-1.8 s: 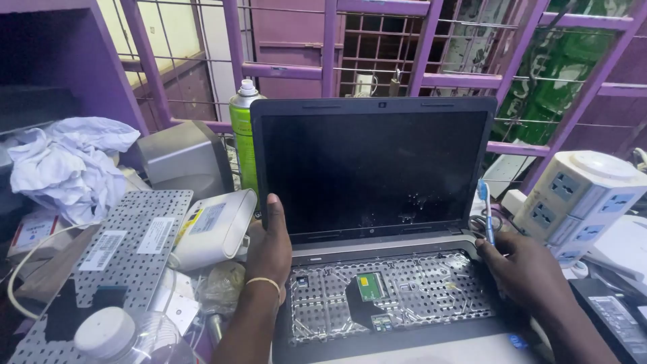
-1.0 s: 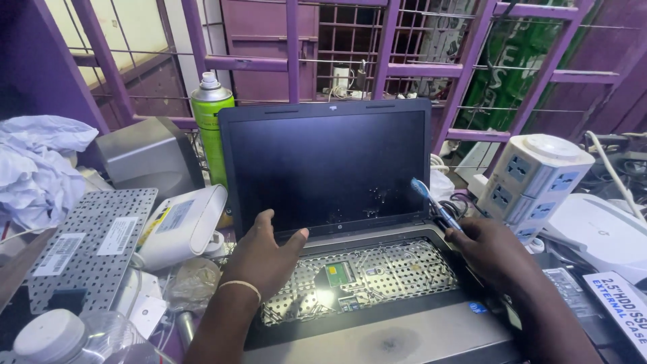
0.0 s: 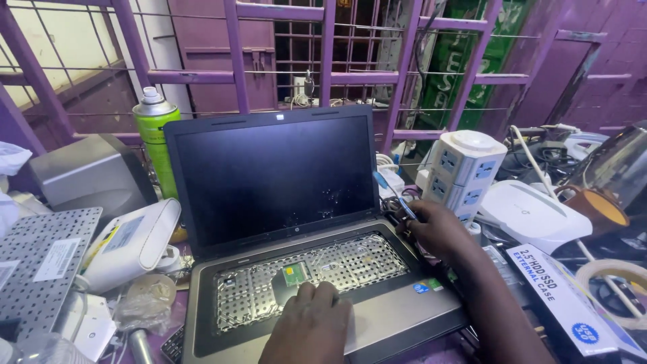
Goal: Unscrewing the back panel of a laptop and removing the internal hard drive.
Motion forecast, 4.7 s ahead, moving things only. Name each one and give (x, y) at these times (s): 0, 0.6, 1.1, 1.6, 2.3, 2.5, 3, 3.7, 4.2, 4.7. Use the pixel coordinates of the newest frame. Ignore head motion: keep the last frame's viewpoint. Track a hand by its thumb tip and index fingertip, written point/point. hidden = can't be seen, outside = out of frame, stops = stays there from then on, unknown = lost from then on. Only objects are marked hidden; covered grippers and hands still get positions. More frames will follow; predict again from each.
black and grey laptop: (298, 241) (298, 243) (297, 244) (296, 246) (297, 253) (297, 252) (307, 272) (334, 249) (306, 226) (299, 219)
blue and white toothbrush: (402, 203) (490, 295) (477, 314) (474, 332) (479, 328) (490, 319) (536, 302) (508, 199) (469, 154) (445, 139)
left hand: (346, 355)/(344, 317) (393, 357)/(343, 316) outside/(344, 317) outside/(351, 310) outside/(347, 334) outside/(323, 330) outside/(310, 348) (325, 279)/(306, 276) (296, 193)/(275, 165) (285, 161)/(255, 133)
right hand: (411, 224)/(397, 223) (471, 324)/(464, 298) (469, 331)/(457, 306) (437, 345)/(453, 302) (445, 342)/(449, 306) (458, 332)/(457, 301) (493, 308)/(493, 303) (499, 213)/(464, 233) (452, 151)/(447, 197) (426, 138)/(419, 176)

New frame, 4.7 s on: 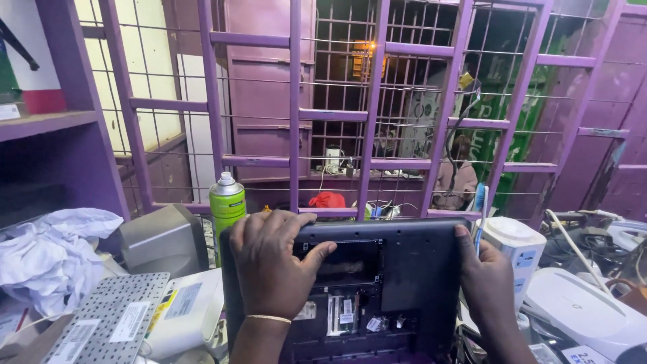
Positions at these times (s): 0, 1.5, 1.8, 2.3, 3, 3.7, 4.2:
black and grey laptop: (344, 298) (345, 290) (336, 291) (335, 292) (333, 278) (335, 294) (337, 294)
blue and white toothbrush: (479, 227) (483, 236) (422, 306) outside hidden hidden hidden
long screwdriver with red handle: hidden hidden hidden hidden hidden (462, 263) (480, 309)
left hand: (335, 244)/(312, 218) (313, 257)/(247, 202) (294, 281)/(214, 259) (276, 270)/(242, 293) (260, 265)/(247, 290) (271, 264)/(223, 271) (272, 264)/(229, 259)
right hand: (461, 227)/(457, 262) (469, 240)/(470, 247) (411, 322)/(414, 329) outside outside/(462, 353) (464, 284)/(454, 286) (497, 304)/(488, 273)

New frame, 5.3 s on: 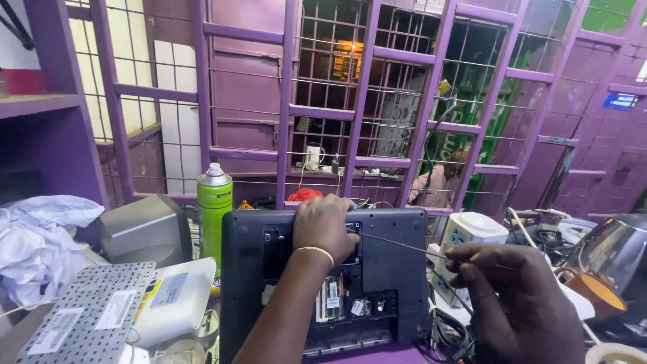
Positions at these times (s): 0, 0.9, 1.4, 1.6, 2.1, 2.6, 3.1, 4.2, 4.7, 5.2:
left hand: (359, 238)/(352, 213) (360, 240)/(356, 205) (360, 241)/(361, 210) (360, 241)/(362, 218) (364, 242)/(365, 224) (362, 239)/(363, 225) (360, 239)/(363, 226) (358, 240)/(362, 225) (360, 241)/(357, 214) (359, 240)/(361, 222)
right hand: (466, 268)/(477, 267) (469, 263)/(480, 260) (448, 280)/(437, 271) (459, 273)/(449, 244) (457, 271)/(458, 263) (451, 287)/(456, 265) (467, 274)/(486, 263) (461, 290)/(469, 271) (463, 260)/(470, 249) (449, 279)/(458, 246)

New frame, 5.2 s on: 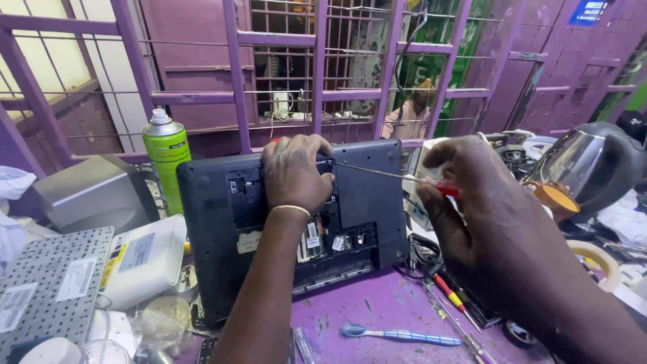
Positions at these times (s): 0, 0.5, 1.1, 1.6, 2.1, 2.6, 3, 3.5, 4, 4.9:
long screwdriver with red handle: (409, 179) (409, 181) (408, 180) (405, 188) (404, 196) (405, 190) (402, 193) (447, 203) (464, 245) (432, 263)
left hand: (332, 177)/(332, 157) (333, 167)/(334, 160) (332, 167)/(332, 166) (337, 167)/(330, 165) (333, 165)/(330, 170) (334, 164)/(330, 169) (329, 165)/(325, 169) (326, 160)/(323, 161) (341, 248)/(339, 258) (352, 269)/(335, 283)
right hand: (423, 196)/(431, 162) (434, 204)/(433, 183) (426, 200)/(424, 180) (430, 203)/(429, 187) (415, 224)/(415, 190) (421, 224)/(424, 188) (419, 223)/(421, 197) (482, 222)/(473, 212) (509, 265)/(508, 261) (464, 280)/(458, 271)

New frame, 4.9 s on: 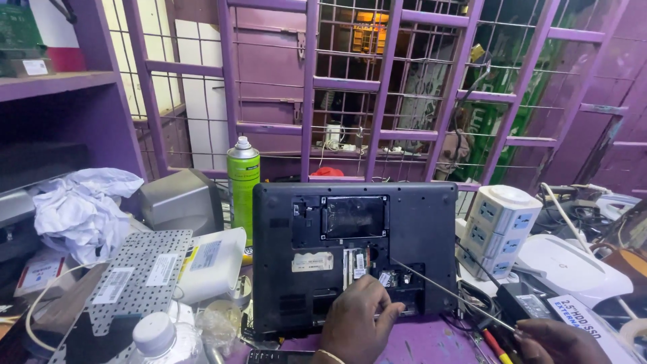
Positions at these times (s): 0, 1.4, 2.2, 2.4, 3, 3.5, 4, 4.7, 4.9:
long screwdriver with red handle: (485, 313) (483, 282) (485, 279) (470, 280) (474, 283) (469, 271) (466, 271) (472, 268) (471, 268)
left hand: (401, 304)/(383, 315) (380, 217)/(366, 225) (382, 218)/(368, 226) (381, 218)/(368, 226) (381, 219)/(369, 222) (383, 223)/(372, 225) stops
right hand: (522, 339)/(515, 328) (515, 304)/(511, 292) (512, 296)/(508, 286) (505, 328)/(480, 298) (492, 304)/(503, 293) (489, 284)/(509, 266) (488, 285)/(488, 290) (493, 294)/(489, 274) (490, 277)/(494, 269)

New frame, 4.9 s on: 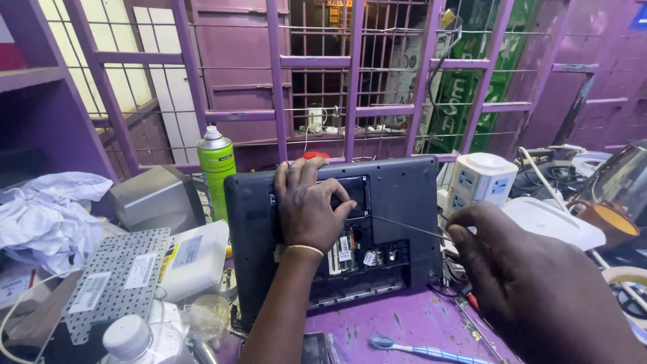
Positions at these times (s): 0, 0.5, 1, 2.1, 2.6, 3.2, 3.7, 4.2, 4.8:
long screwdriver with red handle: (440, 236) (439, 231) (446, 232) (448, 231) (471, 241) (473, 259) (472, 267) (472, 259) (461, 237)
left hand: (357, 204)/(346, 205) (355, 202)/(346, 203) (364, 214)/(367, 211) (359, 214)/(363, 217) (356, 213)/(362, 216) (352, 210)/(360, 211) (356, 211)/(363, 208) (345, 218)/(358, 215) (355, 218)/(362, 219)
right hand: (457, 243)/(462, 234) (456, 246)/(454, 229) (454, 251)/(464, 224) (477, 261)/(465, 232) (511, 272)/(499, 247) (513, 281)/(501, 263) (510, 287)/(499, 272) (511, 284)/(499, 264) (494, 254)/(489, 246)

